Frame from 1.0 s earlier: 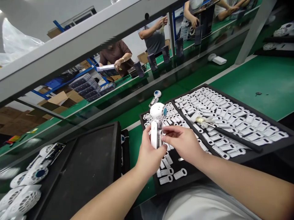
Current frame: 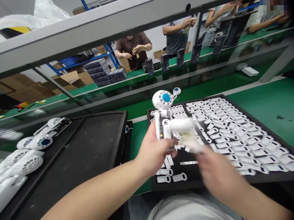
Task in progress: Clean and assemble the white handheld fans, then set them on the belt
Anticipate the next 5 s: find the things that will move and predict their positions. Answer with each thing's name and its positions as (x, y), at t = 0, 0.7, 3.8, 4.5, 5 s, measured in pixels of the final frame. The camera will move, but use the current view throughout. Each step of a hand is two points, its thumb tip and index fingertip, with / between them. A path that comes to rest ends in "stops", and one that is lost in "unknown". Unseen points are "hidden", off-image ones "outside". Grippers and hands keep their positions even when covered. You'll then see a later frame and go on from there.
white handheld fan: (163, 119) (156, 122) (167, 93) stops
white handheld fan: (52, 134) (52, 134) (130, 113) (174, 125) (162, 120)
small white plastic cover: (166, 129) (158, 132) hidden hidden hidden
small white plastic cover: hidden hidden (191, 147) (175, 136) (163, 127)
mallet with white padded head: (220, 134) (218, 135) (234, 138) (234, 138) (223, 133)
left hand: (172, 142)/(165, 124) (163, 134)/(160, 124) (137, 124)/(134, 117) (175, 149)/(168, 121) (169, 138)/(163, 125)

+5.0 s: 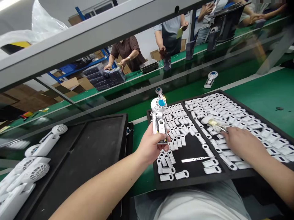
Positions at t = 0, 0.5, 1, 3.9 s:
white handheld fan: (159, 120) (159, 117) (151, 119) (178, 90)
mallet with white padded head: (222, 128) (182, 146) (198, 136) (228, 129)
right hand: (224, 130)/(227, 136) (182, 146)/(184, 153) (201, 141)/(206, 150) (193, 136)/(190, 132)

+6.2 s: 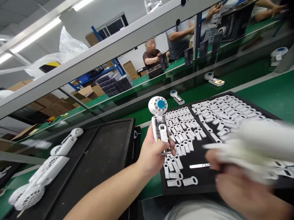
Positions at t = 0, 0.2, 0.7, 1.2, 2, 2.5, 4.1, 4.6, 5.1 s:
white handheld fan: (160, 124) (162, 129) (162, 127) (164, 129) (163, 127) (162, 131) (152, 110) stops
white handheld fan: (45, 180) (45, 180) (45, 180) (45, 180) (45, 180) (45, 180) (45, 180) (84, 129) (111, 132)
small white plastic cover: (163, 133) (163, 137) (164, 135) (163, 138) (161, 135) (161, 139) hidden hidden hidden
mallet with white padded head: hidden (196, 148) (218, 130) (238, 132) (237, 126) (192, 164) hidden hidden (237, 130)
left hand: (171, 147)/(163, 126) (172, 150)/(165, 129) (172, 144)/(166, 130) (168, 140)/(165, 134) (170, 147)/(163, 133) (163, 135)/(161, 130) (73, 162)/(66, 161) (73, 144)/(61, 137) (115, 135)/(114, 130)

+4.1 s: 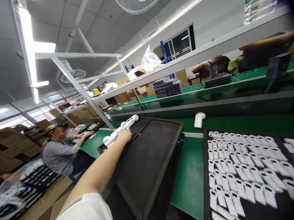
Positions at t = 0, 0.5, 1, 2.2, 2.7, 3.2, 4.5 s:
white handheld fan: (117, 136) (145, 114) (165, 124) (254, 144) (254, 139) (240, 136) (245, 141)
small white plastic cover: hidden hidden outside (247, 156) (252, 153) (239, 146) (240, 154)
left hand: (132, 133)/(129, 130) (142, 121)/(135, 114) (170, 127)/(168, 124) (260, 174)/(248, 150) (265, 176)/(250, 144) (237, 143)/(233, 137) (250, 167)/(241, 146)

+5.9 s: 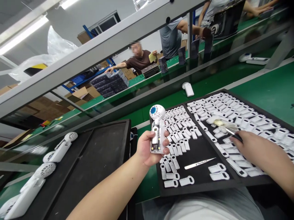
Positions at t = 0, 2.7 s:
white handheld fan: (157, 129) (160, 99)
white handheld fan: (32, 189) (87, 146)
left hand: (156, 134)/(163, 125) (111, 134)/(111, 131)
right hand: (232, 135)/(237, 140) (186, 144)/(184, 140)

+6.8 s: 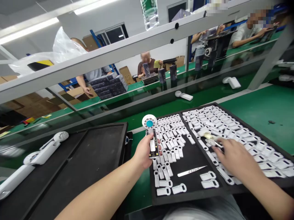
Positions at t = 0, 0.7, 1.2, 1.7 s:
white handheld fan: (151, 136) (150, 134) (151, 132) (155, 131)
mallet with white padded head: (215, 142) (215, 143) (218, 144) (190, 159)
left hand: (153, 133)/(154, 136) (155, 146)/(154, 136) (147, 133)/(154, 133) (150, 132)/(156, 132)
right hand: (213, 147)/(215, 144) (191, 150)/(187, 151) (219, 149)/(224, 153) (188, 165)/(190, 170)

